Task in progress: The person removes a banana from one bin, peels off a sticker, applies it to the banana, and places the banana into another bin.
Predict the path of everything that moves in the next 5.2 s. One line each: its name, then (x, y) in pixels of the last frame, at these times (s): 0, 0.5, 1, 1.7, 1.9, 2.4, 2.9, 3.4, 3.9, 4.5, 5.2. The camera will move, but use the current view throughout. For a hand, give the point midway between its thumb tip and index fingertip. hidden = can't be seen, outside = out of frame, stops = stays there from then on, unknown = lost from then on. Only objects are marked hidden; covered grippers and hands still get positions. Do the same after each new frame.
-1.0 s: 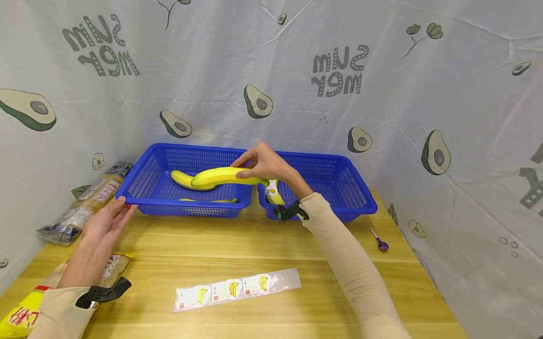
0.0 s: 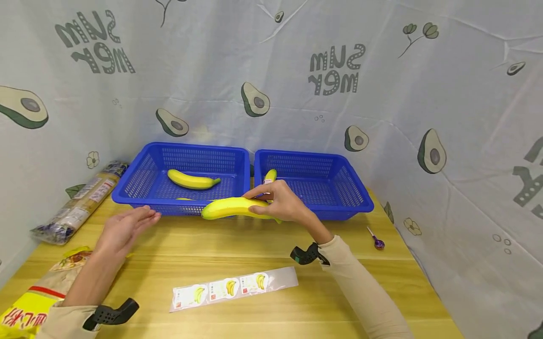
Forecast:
yellow banana: (238, 206) (240, 222) (245, 231) (251, 236) (252, 237) stops
left hand: (161, 209) (204, 225) (224, 236) (231, 245) (232, 244) (234, 244) (234, 243) (234, 246) (234, 244) (245, 242) (251, 291)
right hand: (256, 205) (255, 221) (258, 231) (270, 239) stops

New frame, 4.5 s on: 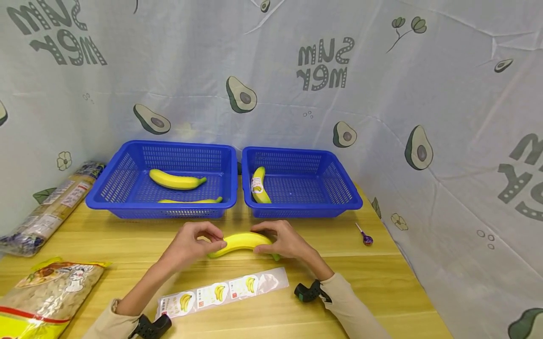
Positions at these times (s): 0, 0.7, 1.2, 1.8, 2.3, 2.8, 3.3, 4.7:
sticker backing strip: (223, 292) (224, 292) (223, 295) (225, 300) (232, 291) (240, 273) (242, 268) (243, 269)
white banana-print sticker: (243, 286) (243, 286) (244, 291) (245, 292) (252, 283) (257, 266) stops
left hand: (233, 245) (240, 296) (238, 297) (242, 297) (251, 287) (255, 264) stops
right hand: (261, 242) (263, 242) (262, 241) (264, 240) (261, 246) (257, 261) (258, 257) (256, 261)

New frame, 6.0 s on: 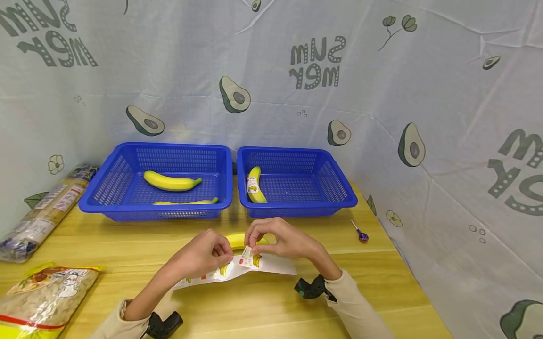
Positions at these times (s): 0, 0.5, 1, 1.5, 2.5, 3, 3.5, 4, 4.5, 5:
sticker backing strip: (237, 268) (238, 287) stops
white banana-print sticker: (252, 259) (254, 254) (253, 253) (248, 249) (241, 239) stops
left hand: (242, 264) (249, 279) (248, 280) (245, 252) (238, 242) (235, 242) (235, 241) (241, 240) (235, 242) (230, 248)
right hand: (261, 253) (264, 248) (260, 247) (258, 242) (257, 233) (255, 232) (254, 233) (250, 239) (253, 240) (256, 242)

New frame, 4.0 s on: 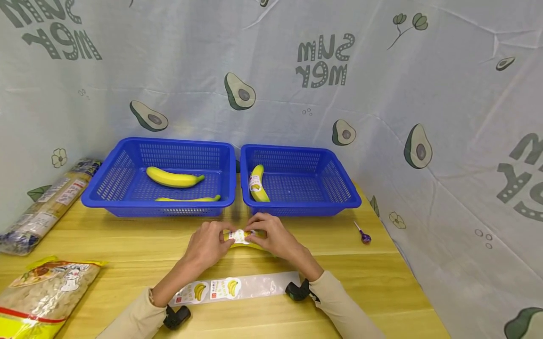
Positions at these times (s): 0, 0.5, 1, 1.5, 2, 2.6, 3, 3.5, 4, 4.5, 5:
yellow banana: (242, 240) (242, 238) (243, 240) (246, 243) (249, 246) (252, 249) (254, 248) (270, 247) (279, 227) (281, 201) (280, 179)
white banana-print sticker: (241, 236) (241, 237) (243, 238) (245, 242) (249, 245) (252, 247) (254, 247) (269, 246) (279, 225) (282, 203) (282, 179)
left hand: (244, 238) (238, 241) (232, 246) (236, 248) (241, 247) (244, 248) (243, 245) (241, 233) (260, 218) (261, 207) (255, 203)
right hand: (253, 238) (256, 239) (259, 241) (256, 236) (255, 235) (256, 241) (258, 240) (271, 235) (282, 213) (287, 191) (288, 169)

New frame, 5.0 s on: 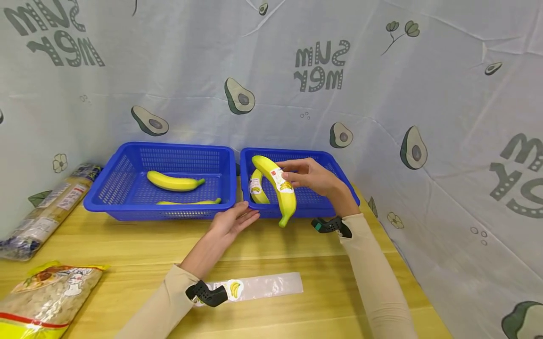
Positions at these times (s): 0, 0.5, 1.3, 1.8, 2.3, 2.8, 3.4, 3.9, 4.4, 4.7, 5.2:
yellow banana: (280, 181) (279, 165) (278, 173) (277, 182) stops
white banana-print sticker: (282, 181) (280, 164) (279, 174) (278, 181) stops
left hand: (256, 205) (256, 205) (255, 205) (255, 205) (255, 205) (255, 205) (255, 206) (261, 213) (250, 227) (231, 223) (188, 208)
right hand: (288, 171) (288, 155) (287, 167) (288, 176) (288, 181) (288, 182) (288, 176) (284, 171) (278, 169) (267, 164) (238, 154)

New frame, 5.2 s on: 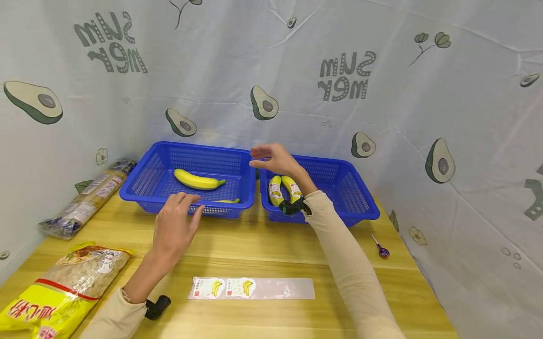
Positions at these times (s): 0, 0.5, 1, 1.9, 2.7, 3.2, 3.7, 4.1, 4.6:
left hand: (210, 204) (170, 193) (146, 185) (130, 187) stops
right hand: (260, 157) (238, 159) (227, 162) (219, 167) (216, 176) (214, 180) (216, 178) (217, 173) (222, 170)

